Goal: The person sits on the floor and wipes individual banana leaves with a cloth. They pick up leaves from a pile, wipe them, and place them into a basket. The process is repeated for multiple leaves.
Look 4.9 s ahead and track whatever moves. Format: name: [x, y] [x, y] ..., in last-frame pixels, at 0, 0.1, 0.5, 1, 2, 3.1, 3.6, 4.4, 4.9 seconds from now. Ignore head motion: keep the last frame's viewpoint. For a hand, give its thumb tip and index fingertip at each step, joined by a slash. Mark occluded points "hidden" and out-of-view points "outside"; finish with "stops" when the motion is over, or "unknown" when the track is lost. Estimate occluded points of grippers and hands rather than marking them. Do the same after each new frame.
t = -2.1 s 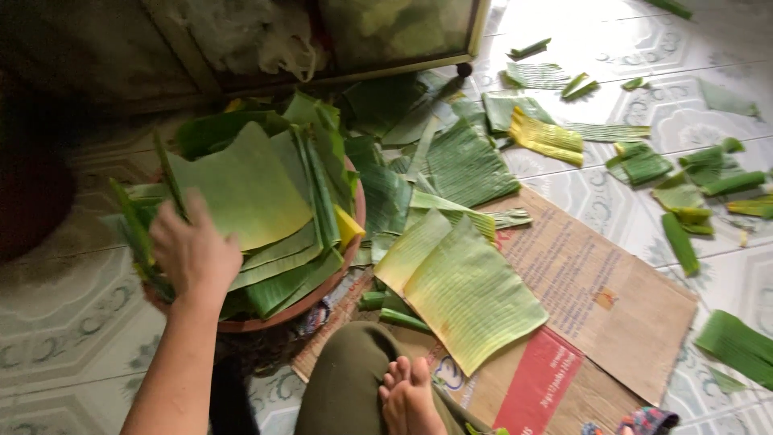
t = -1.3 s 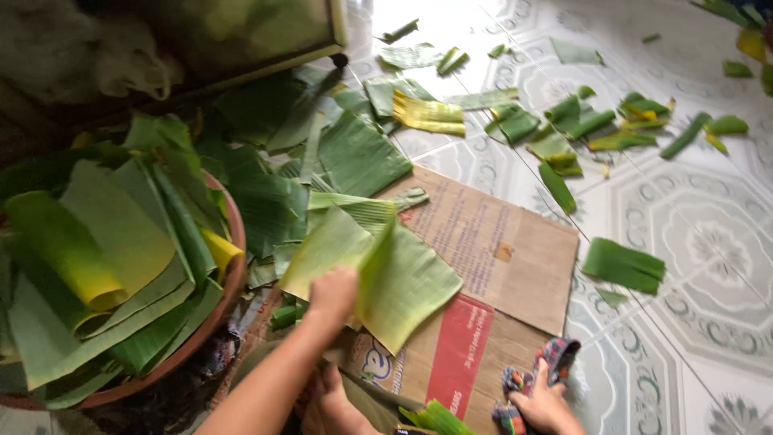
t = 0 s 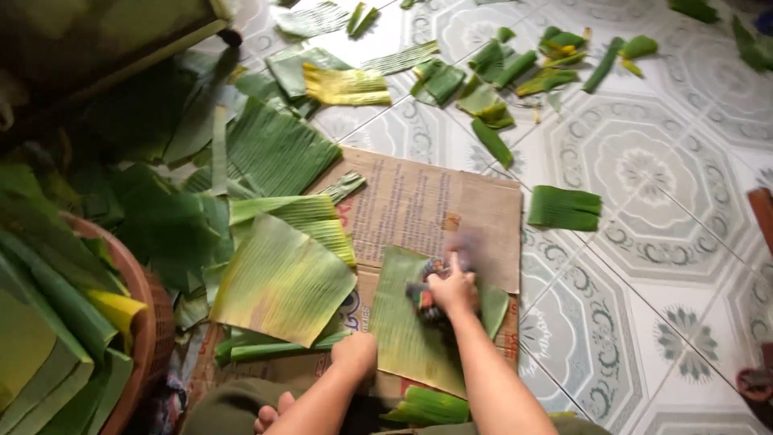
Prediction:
multicoloured patterned cloth: [435, 288] [427, 296] [520, 348] [513, 349] [417, 341] [505, 356] [448, 384] [495, 352] [497, 336]
broad green banana leaf with yellow edge: [423, 326] [429, 324] [447, 314] [439, 305] [425, 297] [420, 344] [428, 306] [28, 320] [10, 315]
left hand: [365, 356]/[367, 347] [367, 364]/[367, 350] [377, 320]/[381, 327] [382, 316]/[362, 300] [400, 380]/[395, 381] [326, 342]/[335, 347] [411, 360]/[406, 360] outside [93, 311]/[49, 290]
right hand: [422, 300]/[441, 288] [416, 345]/[446, 306] [508, 342]/[535, 312] [501, 352]/[515, 310] [422, 357]/[432, 315] [490, 345]/[529, 323] [444, 403]/[424, 366] [474, 354]/[504, 321] [477, 351]/[505, 321]

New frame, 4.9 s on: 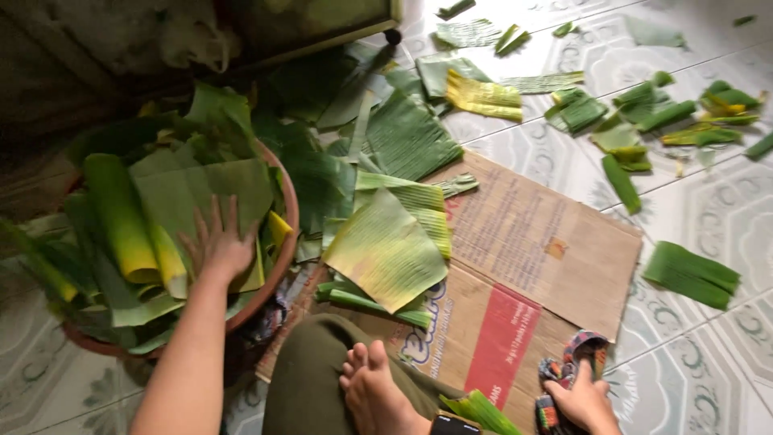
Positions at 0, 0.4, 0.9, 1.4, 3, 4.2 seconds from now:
multicoloured patterned cloth: [570, 375] [567, 385] [565, 389] [663, 381] [501, 330] [584, 410]
broad green banana leaf with yellow edge: [199, 205] [231, 215] stops
pale green and yellow banana leaf: [384, 250] [384, 250] [415, 261] [514, 319] [504, 325] [219, 244]
left hand: [257, 218]/[232, 194] [311, 212]/[321, 209] [388, 257]/[389, 266] [466, 330]/[459, 342] [467, 380]/[465, 387] [157, 299]/[153, 330]
right hand: [545, 381]/[583, 365] [544, 383]/[585, 363] [543, 379]/[585, 360] [639, 376]/[684, 376] [491, 340]/[483, 330] [554, 407]/[605, 386]

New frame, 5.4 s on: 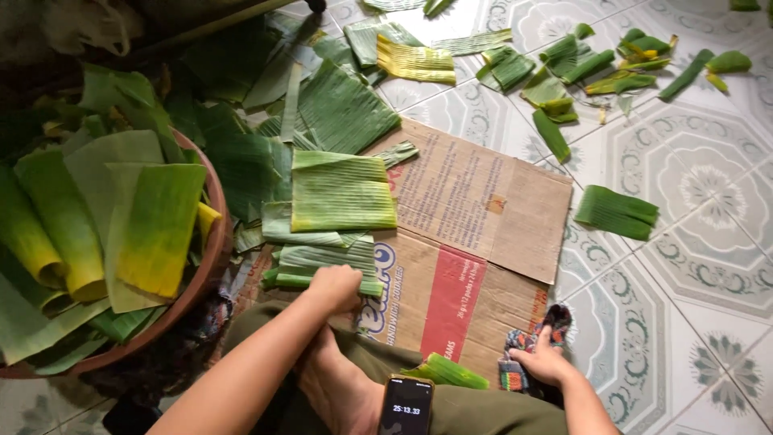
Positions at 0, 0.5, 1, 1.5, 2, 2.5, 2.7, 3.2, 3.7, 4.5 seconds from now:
multicoloured patterned cloth: [534, 353] [532, 354] [532, 351] [531, 352] [531, 347] [398, 298] [427, 270] [547, 345] [542, 345] [455, 276]
long green banana leaf: [320, 251] [331, 248] [449, 251] [488, 262] [441, 256] [457, 284] [454, 280] [445, 285] [414, 276] [446, 308]
left hand: [353, 299]/[352, 287] [377, 236]/[387, 237] [403, 278]/[394, 267] [439, 278]/[465, 274] [356, 300]/[358, 292] [368, 283]/[353, 283] [373, 276]/[349, 278] [372, 275]/[351, 276] [396, 276]/[391, 281] [398, 291]/[387, 290]
right hand: [510, 350]/[551, 324] [506, 351]/[551, 324] [506, 349]/[550, 322] [507, 347]/[553, 322] [510, 345]/[553, 318] [388, 307]/[395, 292] [393, 279]/[393, 257] [531, 334]/[569, 313] [526, 335]/[565, 315] [445, 282]/[453, 268]

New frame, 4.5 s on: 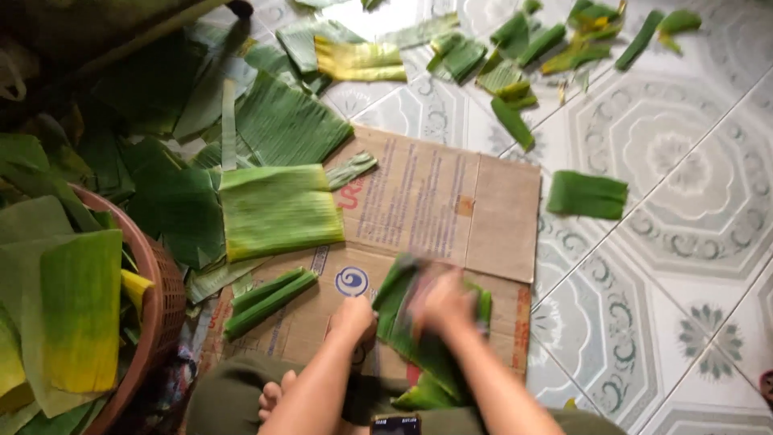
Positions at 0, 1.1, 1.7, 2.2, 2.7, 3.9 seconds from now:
multicoloured patterned cloth: [432, 296] [436, 352] [458, 326] [530, 355] [526, 350] [516, 314]
long green banana leaf: [429, 326] [439, 311] [442, 301] [272, 264] hidden [203, 171]
left hand: [376, 316]/[365, 315] [412, 365]/[408, 368] [412, 358]/[412, 364] [181, 314]/[179, 311] unknown
right hand: [422, 305]/[430, 286] [436, 361]/[431, 346] [448, 335]/[440, 311] [504, 363]/[523, 323] [500, 360]/[522, 322] [324, 371]/[297, 379]

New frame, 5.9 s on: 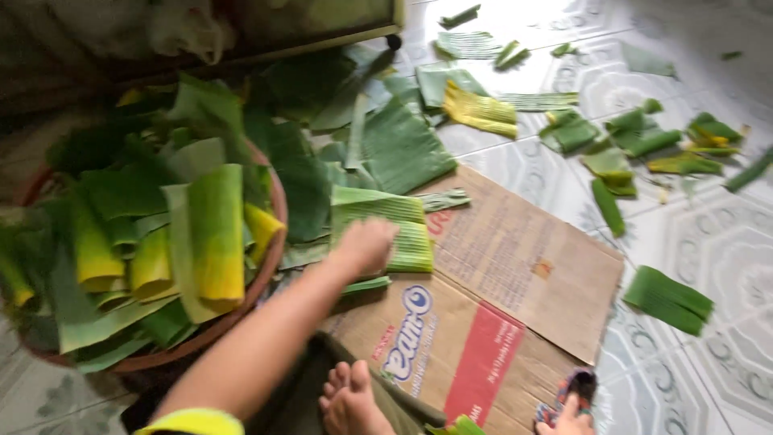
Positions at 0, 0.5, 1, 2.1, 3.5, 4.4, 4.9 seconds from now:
multicoloured patterned cloth: [570, 401] [569, 419] [569, 428] [590, 415] [621, 409] [514, 385] outside
ribbed bright green banana leaf: [384, 230] [470, 245] [459, 318] [493, 341] [508, 349] [498, 339] [510, 370]
left hand: [384, 244]/[385, 230] [437, 236]/[446, 227] [430, 321]/[424, 271] [444, 327]/[432, 330] [458, 377]/[469, 356] [445, 348]/[447, 328] [469, 368]/[471, 347]
right hand: [367, 367]/[347, 370] [540, 420]/[578, 394] [540, 422]/[578, 394] [587, 393]/[604, 385] [615, 395]/[630, 388] [509, 402]/[514, 394] outside/[597, 411]

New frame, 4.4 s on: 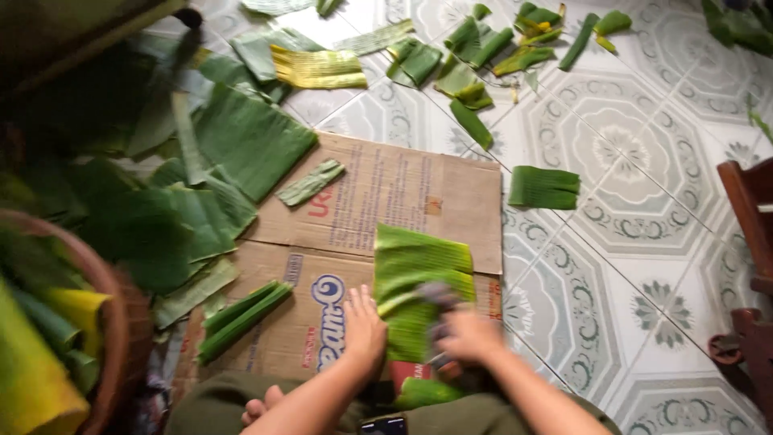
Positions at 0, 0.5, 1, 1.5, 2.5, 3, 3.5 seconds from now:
multicoloured patterned cloth: [444, 326] [520, 337] [523, 335] [519, 327] [511, 310] [512, 305] [513, 302]
ribbed bright green banana leaf: [420, 290] [435, 313] [448, 321] outside outside outside outside
large dark green banana leaf: [251, 140] [251, 140] [251, 140] [251, 140] [251, 140] [251, 140] [391, 199]
left hand: [375, 322]/[371, 302] [398, 333]/[394, 311] [398, 321]/[397, 326] outside outside [277, 199]/[244, 183] [344, 226]/[349, 237]
right hand: [444, 344]/[448, 333] [500, 357]/[523, 309] [499, 357]/[516, 307] [302, 377]/[279, 377] [308, 385]/[273, 396] unknown

